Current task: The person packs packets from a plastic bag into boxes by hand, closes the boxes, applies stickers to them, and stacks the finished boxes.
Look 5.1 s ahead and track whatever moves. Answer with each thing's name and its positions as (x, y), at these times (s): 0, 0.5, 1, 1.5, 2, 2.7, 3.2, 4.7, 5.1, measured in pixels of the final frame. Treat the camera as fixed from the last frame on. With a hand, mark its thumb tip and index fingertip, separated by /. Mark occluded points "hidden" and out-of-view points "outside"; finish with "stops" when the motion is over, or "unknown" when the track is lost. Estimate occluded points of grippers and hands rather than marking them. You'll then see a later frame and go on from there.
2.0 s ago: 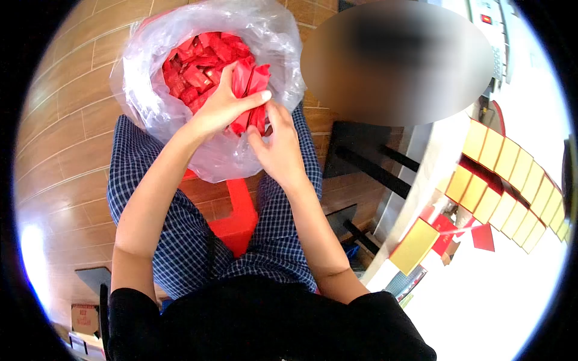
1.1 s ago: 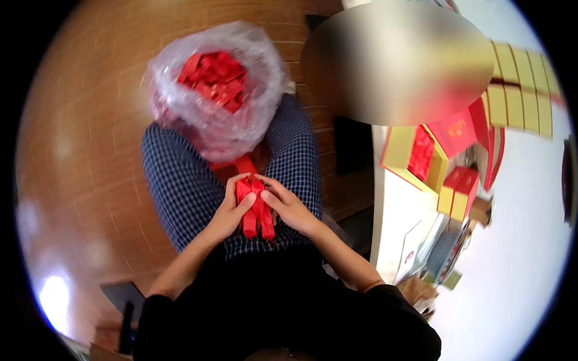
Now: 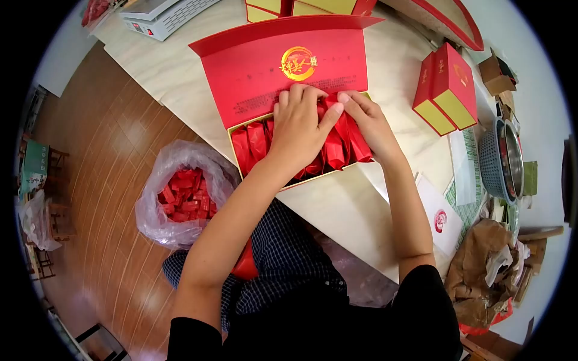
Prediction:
bunch of red packets: (338, 133) (328, 140) (303, 142) hidden hidden hidden hidden hidden hidden
left hand: (340, 109)/(320, 100) (329, 115)/(323, 93) (256, 153)/(224, 129) (206, 181)/(193, 159) (151, 203)/(149, 198) (147, 197)/(149, 195) (146, 207)/(151, 204) (157, 199)/(153, 187) (144, 190)/(159, 190)
right hand: (344, 96)/(334, 100) (334, 109)/(338, 108) (302, 118)/(326, 111) (299, 112)/(321, 88) (171, 200)/(163, 189) (188, 188)/(180, 175) (179, 184)/(179, 171) (151, 174)/(154, 175) (152, 177)/(155, 176)

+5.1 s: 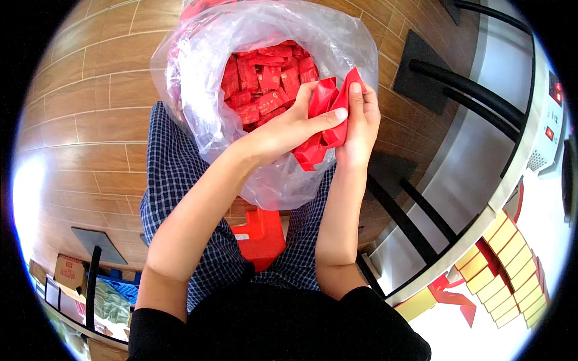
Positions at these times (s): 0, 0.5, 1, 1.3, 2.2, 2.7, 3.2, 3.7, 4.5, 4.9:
bunch of red packets: (325, 119) (308, 102) (325, 107) (316, 124) (299, 108) (315, 256) (360, 328) (416, 348) (420, 305) (413, 301)
left hand: (348, 111)/(314, 87) (310, 67)/(319, 79) (331, 133)/(319, 74) (324, 139)/(309, 98) (332, 118)/(300, 76) (339, 274)/(320, 220) (376, 341)/(373, 340) (409, 351)/(437, 342) (435, 307)/(437, 298) (432, 300)/(437, 298)
right hand: (357, 85)/(351, 80) (370, 105)/(372, 106) (319, 109)/(334, 85) (337, 92)/(335, 92) (342, 148)/(343, 146) (340, 284)/(350, 254) (364, 335)/(376, 324) (418, 354)/(434, 345) (437, 308)/(436, 298) (431, 299)/(427, 298)

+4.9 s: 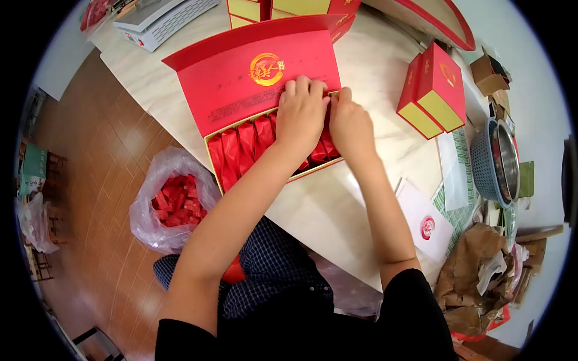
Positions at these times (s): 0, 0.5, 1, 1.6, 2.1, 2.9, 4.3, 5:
bunch of red packets: (323, 140) (314, 131) (308, 132) hidden hidden hidden hidden hidden
bunch of red packets: hidden hidden hidden hidden hidden hidden (158, 249) (179, 264)
left hand: (328, 99)/(321, 88) (220, 131)/(212, 110) (240, 178)/(210, 148) (150, 218)/(150, 211) (154, 220)/(156, 217) (155, 224)/(155, 221) (140, 246)/(145, 234) (166, 299)/(153, 258)
right hand: (332, 99)/(341, 106) (333, 104)/(336, 111) (302, 110)/(325, 114) (166, 198)/(163, 183) (185, 212)/(187, 207) (196, 236)/(194, 224) (165, 249)/(168, 247) (185, 244)/(183, 245)

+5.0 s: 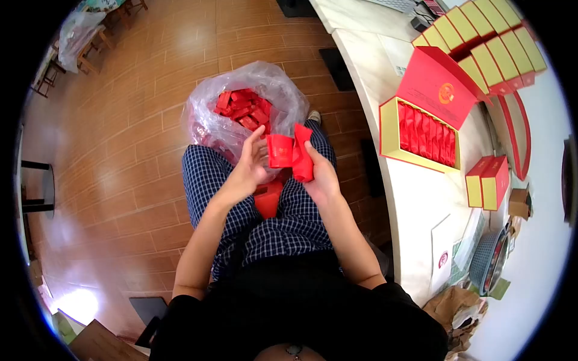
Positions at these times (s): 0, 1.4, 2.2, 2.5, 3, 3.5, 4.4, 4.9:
bunch of red packets: (292, 152) (276, 179) (429, 135) (484, 154) (458, 139) (452, 136) (435, 151) (439, 161)
left hand: (268, 170)/(263, 125) (292, 160)/(269, 139) (465, 121)/(455, 109) (475, 142)/(478, 129) (455, 146)/(455, 144) (454, 145)/(454, 142) (465, 124)/(464, 124) (437, 160)/(449, 139)
right hand: (307, 141)/(294, 140) (295, 202)/(296, 182) (448, 155)/(469, 137) (497, 158)/(516, 159) (473, 147)/(488, 137) (468, 146)/(478, 133) (455, 131)/(464, 127) (456, 131)/(450, 138)

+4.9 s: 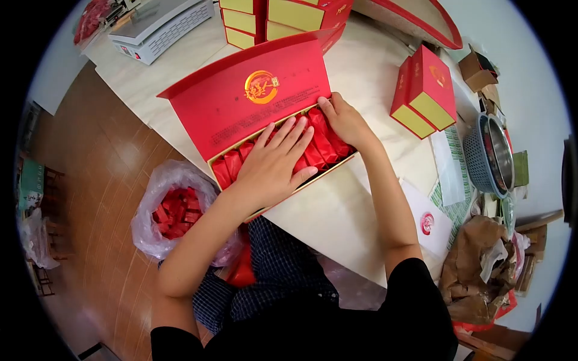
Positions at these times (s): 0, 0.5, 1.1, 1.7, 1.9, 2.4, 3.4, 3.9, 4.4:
translucent paper sheet with red logo: (426, 221) (426, 221) (426, 221) (413, 229) (416, 228) (423, 225) (401, 206) (284, 164) (287, 156)
left hand: (311, 169)/(310, 128) (315, 158)/(317, 132) (307, 149)/(310, 137) (321, 183)/(326, 154) (304, 207)/(314, 187) (301, 225)/(313, 215) (314, 216)/(318, 183) (226, 163)/(231, 146) (234, 151)/(237, 134)
right hand: (321, 99)/(328, 106) (357, 121)/(356, 111) (423, 195)/(426, 193) (426, 190)/(425, 185) (409, 217)/(417, 200) (383, 246)/(405, 218) (371, 236)/(386, 208) (307, 175)/(313, 145) (349, 154)/(354, 137)

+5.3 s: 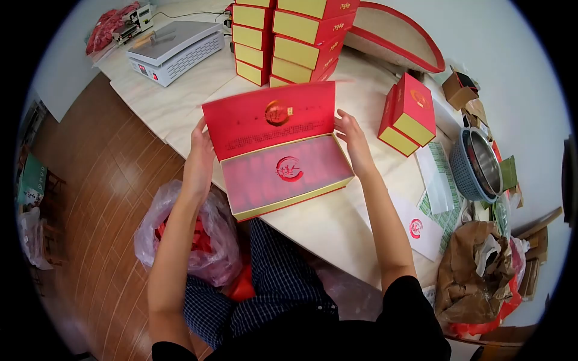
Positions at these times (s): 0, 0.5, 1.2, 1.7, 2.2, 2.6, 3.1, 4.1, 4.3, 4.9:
white sticker sheet: hidden (231, 99) (226, 103) (195, 155) (207, 160) (204, 161) (209, 156) (209, 140) (208, 136) (220, 121)
small green and white sticker: hidden hidden hidden hidden hidden hidden hidden (209, 110) (210, 93) (233, 83)
left hand: (196, 126)/(209, 116) (274, 204)/(260, 163) (193, 168)/(190, 157) (200, 135)/(191, 120) (210, 135)/(205, 126) (206, 138)/(189, 123) (221, 133)/(213, 122) (205, 104)/(211, 108) (193, 99)/(199, 104) (217, 138)/(217, 132)
right hand: (346, 117)/(337, 111) (321, 177)/(316, 154) (242, 123)/(237, 112) (225, 144)/(224, 155) (231, 117)/(228, 115) (228, 125)/(229, 119) (226, 119)/(224, 108) (217, 108)/(215, 104) (219, 92)/(221, 87) (243, 81)/(243, 78)

